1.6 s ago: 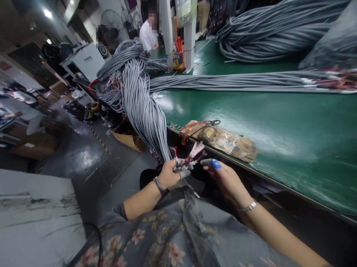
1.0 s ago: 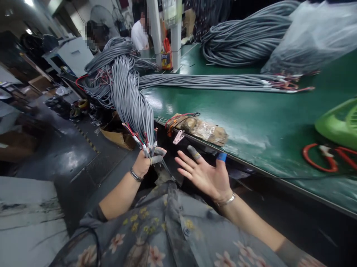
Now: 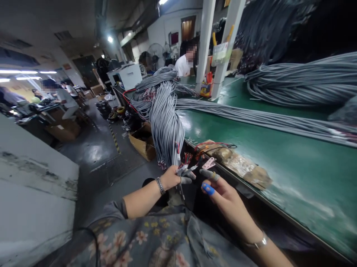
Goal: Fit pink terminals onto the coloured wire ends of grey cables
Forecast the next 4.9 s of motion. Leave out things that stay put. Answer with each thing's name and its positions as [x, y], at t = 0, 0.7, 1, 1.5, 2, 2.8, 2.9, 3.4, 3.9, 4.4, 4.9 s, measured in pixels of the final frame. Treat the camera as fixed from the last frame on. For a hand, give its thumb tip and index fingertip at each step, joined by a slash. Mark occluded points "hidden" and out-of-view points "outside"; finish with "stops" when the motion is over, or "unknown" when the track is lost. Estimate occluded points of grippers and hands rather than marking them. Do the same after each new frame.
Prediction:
bunch of grey cables with coloured wire ends: [180, 170] [153, 166] [164, 167] [168, 166] [164, 164] [169, 164] [173, 167] [185, 176] [181, 172] [187, 176] [184, 171]
single grey cable with coloured wire ends: [190, 170] [219, 195] [199, 190] [197, 190] [202, 192] [199, 190] [198, 189] [196, 183] [194, 178] [196, 179] [192, 175]
left hand: [196, 183]/[195, 179] [159, 162]/[168, 168] [177, 168]/[182, 172] [181, 164]/[185, 169] [180, 166]/[181, 166] [183, 168]/[187, 171] [188, 170]/[191, 173] [200, 186]/[201, 181] [196, 183]/[190, 185] [195, 188]/[191, 186] [196, 184]/[191, 181]
right hand: [202, 183]/[199, 174] [218, 195]/[218, 200] [201, 192]/[198, 196] [194, 190]/[193, 191] [201, 192]/[200, 194] [200, 189]/[196, 192] [199, 188]/[195, 191] [197, 181]/[197, 184] [197, 177]/[198, 183] [194, 175]/[199, 181] [193, 173]/[197, 179]

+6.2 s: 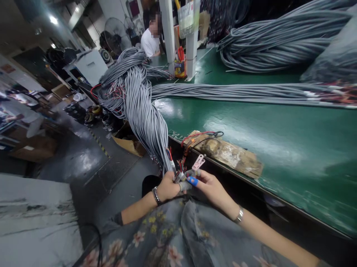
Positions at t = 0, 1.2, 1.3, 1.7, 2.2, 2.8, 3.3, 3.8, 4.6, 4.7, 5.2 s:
bunch of grey cables with coloured wire ends: [174, 172] [167, 170] [168, 170] [169, 170] [172, 173] [177, 181] [173, 180] [174, 179] [172, 174] [169, 171] [163, 170]
single grey cable with coloured wire ends: [186, 176] [183, 176] [184, 176] [186, 178] [189, 181] [187, 183] [185, 184] [189, 187] [187, 183] [188, 179] [182, 178]
red-handled scissors: hidden hidden hidden hidden [285, 216] [204, 188] [204, 188] [208, 185] [207, 186] [206, 188] [196, 194]
left hand: [198, 186]/[186, 189] [186, 174]/[179, 184] [187, 175]/[180, 184] [188, 176]/[181, 186] [192, 180]/[182, 189] [194, 194]/[179, 195] [195, 190]/[183, 194] [196, 186]/[187, 195] [191, 178]/[185, 184] [188, 174]/[184, 181] [182, 172]/[180, 178]
right hand: [187, 179]/[188, 178] outside outside unknown

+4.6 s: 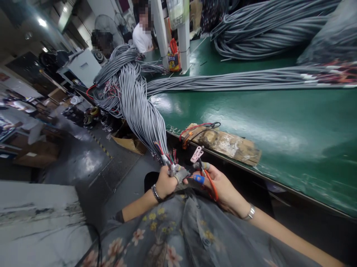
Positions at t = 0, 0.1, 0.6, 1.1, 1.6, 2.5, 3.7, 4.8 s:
bunch of grey cables with coloured wire ends: [172, 168] [169, 166] [163, 165] [165, 166] [166, 166] [164, 167] [159, 168] [164, 167]
single grey cable with coloured wire ends: [187, 176] [187, 172] [182, 172] [183, 174] [183, 175] [180, 179] [176, 180] [180, 181]
red-handled scissors: [208, 177] [206, 180] [197, 187] [197, 187] [196, 188] [196, 190] [210, 187] [196, 193]
left hand: [190, 171]/[186, 177] [187, 167]/[184, 174] [181, 166]/[180, 172] [184, 168]/[183, 173] [184, 169]/[182, 176] [183, 172]/[181, 174] [180, 172]/[177, 175] [184, 174]/[179, 177]
right hand: [192, 177]/[195, 168] [192, 179]/[193, 170] [187, 179]/[183, 179] [188, 180]/[188, 183] [189, 180]/[193, 187] [183, 187]/[178, 188] [195, 178]/[192, 185] [185, 185]/[186, 191]

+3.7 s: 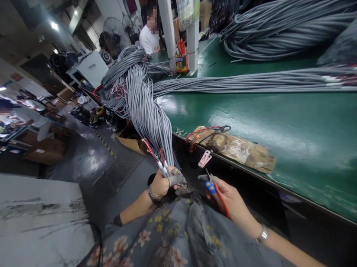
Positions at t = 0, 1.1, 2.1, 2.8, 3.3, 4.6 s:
bunch of grey cables with coloured wire ends: [165, 170] [169, 169] [173, 169] [165, 169] [169, 166] [165, 166]
red-handled scissors: [218, 193] [202, 198] [205, 202] [217, 193] [204, 197] [223, 191]
left hand: [187, 175]/[183, 178] [191, 177]/[185, 180] [196, 182]/[185, 183] [184, 176]/[178, 178] [190, 175]/[182, 178] [185, 175]/[177, 179]
right hand: [203, 182]/[199, 190] [192, 189]/[192, 195] [190, 193]/[184, 190] [201, 183]/[207, 191] [191, 189]/[189, 189] [205, 179]/[208, 189]

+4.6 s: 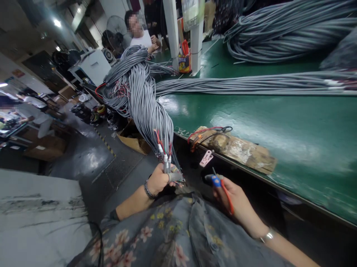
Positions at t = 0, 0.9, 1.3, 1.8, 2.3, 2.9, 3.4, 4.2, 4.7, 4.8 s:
bunch of grey cables with coloured wire ends: [167, 165] [174, 164] [183, 169] [182, 171] [175, 167] [179, 169] [178, 169] [176, 167] [180, 170] [178, 169]
single grey cable with coloured wire ends: [181, 182] [190, 179] [195, 180] [196, 181] [194, 176] stops
red-handled scissors: [224, 190] [211, 194] [216, 190] [223, 186] [297, 158] [343, 155] stops
left hand: [187, 174]/[178, 178] [193, 171]/[185, 176] [200, 175]/[192, 179] [203, 184]/[191, 186] [195, 173]/[190, 182] [199, 171]/[193, 180] [201, 182]/[191, 186] [194, 169]/[189, 180] [201, 173]/[192, 184] [199, 172]/[190, 183]
right hand: [206, 178]/[209, 188] [193, 188]/[193, 182] [197, 181]/[199, 174] [202, 179]/[204, 174] [282, 165]/[304, 168] [214, 181]/[219, 181] [195, 174]/[200, 179] [195, 179]/[199, 181] [197, 171]/[199, 176] [200, 169]/[201, 175]

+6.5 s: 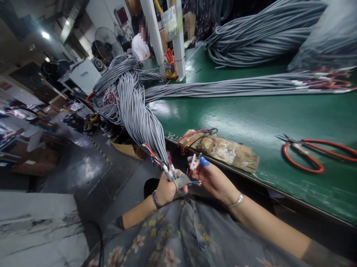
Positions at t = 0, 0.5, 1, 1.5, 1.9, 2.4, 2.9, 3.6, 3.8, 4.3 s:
left hand: [189, 177]/[186, 187] [190, 172]/[187, 184] [190, 176]/[186, 188] [189, 172]/[186, 184] [191, 173]/[187, 185] [188, 175]/[183, 187] [195, 187]/[187, 194] [189, 173]/[187, 186] [192, 171]/[188, 184] [194, 175]/[188, 186]
right hand: [199, 158]/[192, 163] [200, 158]/[192, 160] [205, 154]/[192, 162] [198, 158]/[196, 165] [199, 158]/[192, 160] [200, 163]/[193, 171] [185, 181]/[189, 181] [202, 159]/[193, 165] [203, 156]/[191, 164] [208, 161]/[195, 170]

